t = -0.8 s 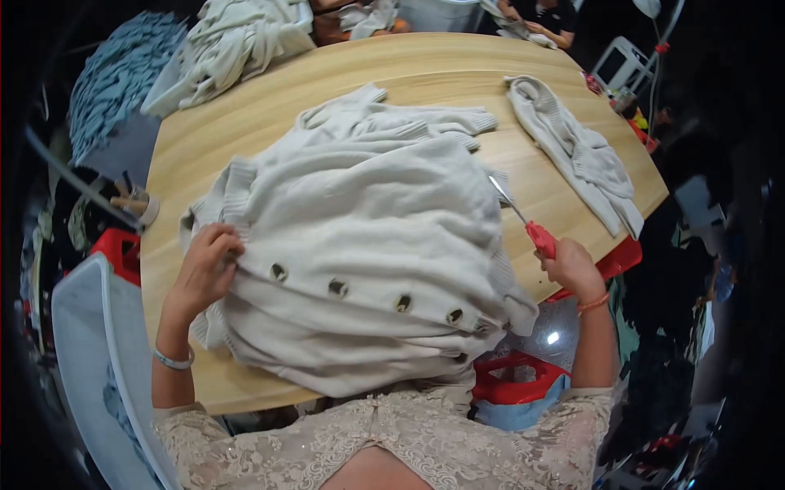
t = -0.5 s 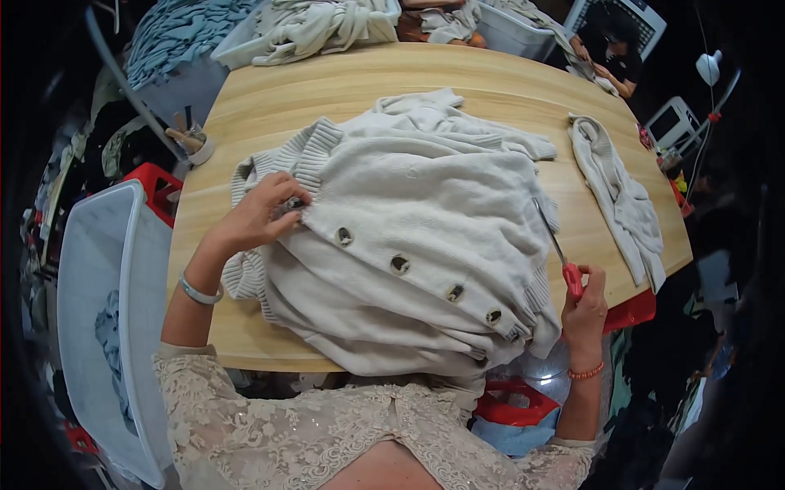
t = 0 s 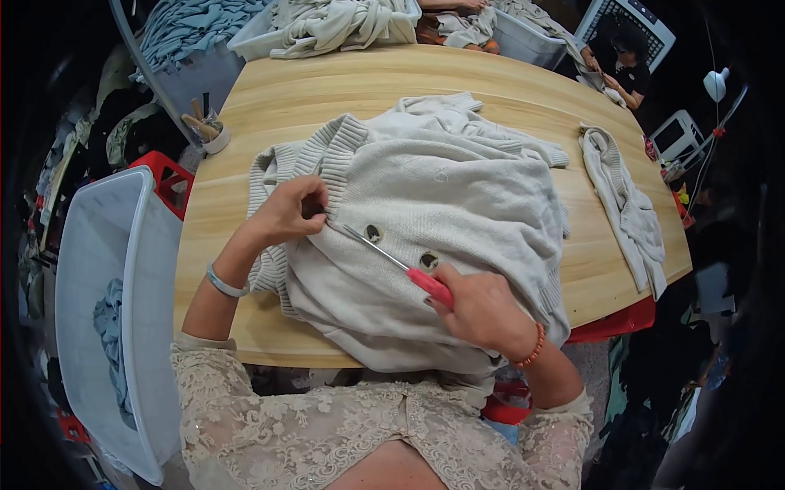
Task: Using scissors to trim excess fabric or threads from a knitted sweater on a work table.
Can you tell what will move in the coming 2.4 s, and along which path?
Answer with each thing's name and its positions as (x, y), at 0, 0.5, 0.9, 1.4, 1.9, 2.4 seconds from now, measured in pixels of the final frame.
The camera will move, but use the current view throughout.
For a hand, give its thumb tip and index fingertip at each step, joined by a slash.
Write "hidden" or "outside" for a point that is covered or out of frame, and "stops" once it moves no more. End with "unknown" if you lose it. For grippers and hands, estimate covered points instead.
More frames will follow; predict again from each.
red-handled scissors: (411, 273) (468, 301) (445, 315) (465, 341) (517, 354) (511, 352)
left hand: (322, 218)/(320, 205) (384, 243)/(379, 228) (398, 265)/(411, 239) (429, 273)/(434, 264) (484, 285)/(471, 273) (446, 269)/(445, 266)
right hand: (434, 301)/(440, 281) (482, 329)/(489, 315) (460, 344)/(465, 324) (476, 366)/(483, 347) (514, 374)/(523, 359) (511, 372)/(520, 357)

